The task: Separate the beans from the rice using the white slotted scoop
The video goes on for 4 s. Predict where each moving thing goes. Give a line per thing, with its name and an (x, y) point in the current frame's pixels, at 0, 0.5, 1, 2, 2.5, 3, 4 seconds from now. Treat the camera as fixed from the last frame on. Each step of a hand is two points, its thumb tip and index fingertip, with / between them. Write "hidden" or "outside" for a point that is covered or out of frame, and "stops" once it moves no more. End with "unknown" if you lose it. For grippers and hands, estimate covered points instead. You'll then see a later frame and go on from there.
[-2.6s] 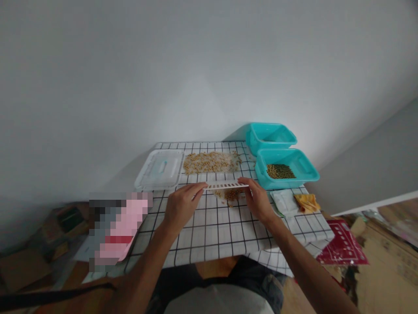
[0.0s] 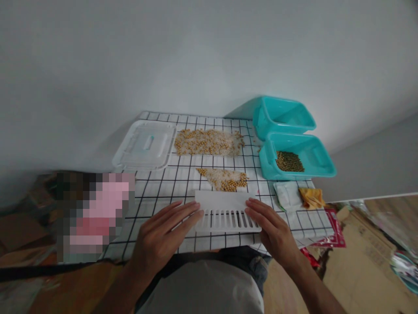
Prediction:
white slotted scoop: (226, 212) (273, 224) (293, 193) (317, 157) (314, 153) (327, 151) (278, 224)
teal plastic tub with beans: (297, 158) (297, 158) (297, 158) (294, 161) (300, 161) (306, 160) (228, 263)
left hand: (188, 223)/(205, 215) (228, 225)/(244, 219) (260, 186)/(261, 170) (275, 149)/(263, 143) (278, 148)/(266, 149) (279, 148)/(271, 156) (175, 202)/(186, 199)
right hand: (263, 223)/(246, 211) (292, 234)/(289, 221) unknown

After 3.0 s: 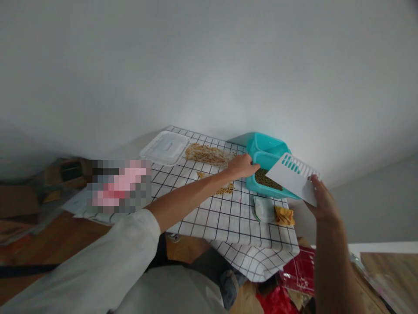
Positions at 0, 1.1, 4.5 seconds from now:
white slotted scoop: (294, 177) (246, 219) (267, 226)
teal plastic tub with beans: (272, 176) (204, 215) (206, 210)
left hand: (257, 166)/(251, 172) (179, 180)/(185, 181) (178, 193)/(184, 196)
right hand: (312, 175)/(304, 175) (267, 215)/(261, 209) (276, 223)/(267, 218)

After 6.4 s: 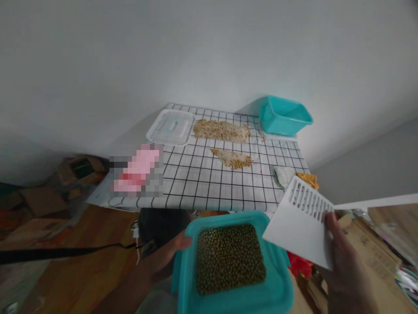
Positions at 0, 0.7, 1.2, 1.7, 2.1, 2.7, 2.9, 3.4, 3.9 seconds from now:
white slotted scoop: (302, 221) (259, 144) (244, 146) (242, 153) (245, 149) (245, 156) (245, 153) (243, 154) (245, 158)
teal plastic tub with beans: (233, 264) (227, 244) (232, 239) (235, 241) stops
left hand: (196, 235)/(210, 230) (202, 222)/(212, 229) (208, 219)/(215, 227) (213, 217)/(220, 217) (214, 217)/(221, 217) stops
right hand: (319, 213)/(304, 209) (276, 141)/(278, 138) (259, 139)/(261, 140) (258, 144)/(260, 145) (260, 142)/(263, 144) (262, 150)/(265, 150) (262, 148)/(264, 150) (260, 148)/(262, 149) (261, 152)/(263, 154)

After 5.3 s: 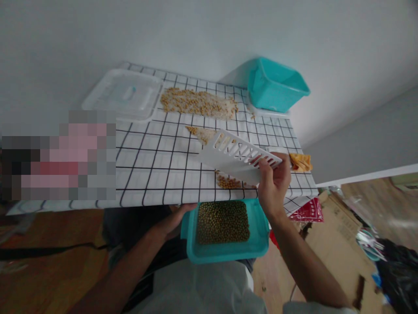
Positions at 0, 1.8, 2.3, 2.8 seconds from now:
white slotted scoop: (238, 158) (254, 170) (251, 143) (224, 136)
teal plastic tub with beans: (226, 229) hidden (216, 234) (214, 234)
right hand: (263, 160)/(265, 162) (282, 178)/(283, 175) (275, 136)/(277, 137) (245, 124)/(246, 127)

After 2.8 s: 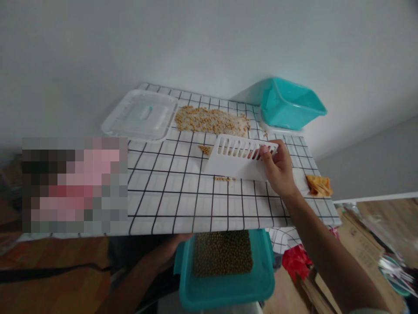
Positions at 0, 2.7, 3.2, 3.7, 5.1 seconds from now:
white slotted scoop: (240, 159) (252, 175) (266, 169) (280, 162) (280, 187)
right hand: (264, 149)/(264, 151) (268, 171)/(273, 170) unknown

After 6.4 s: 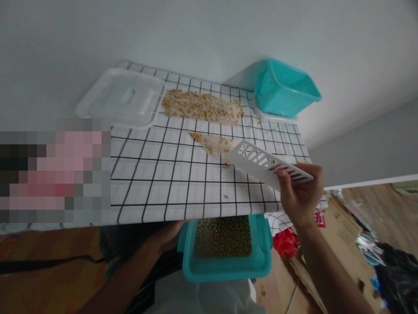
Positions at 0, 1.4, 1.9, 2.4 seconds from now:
white slotted scoop: (266, 166) (242, 200) (242, 192) (233, 188)
teal plastic tub with beans: (225, 246) hidden hidden (195, 248)
right hand: (280, 173)/(288, 170) (254, 209)/(265, 207) (256, 202)/(267, 194) (247, 195)/(254, 190)

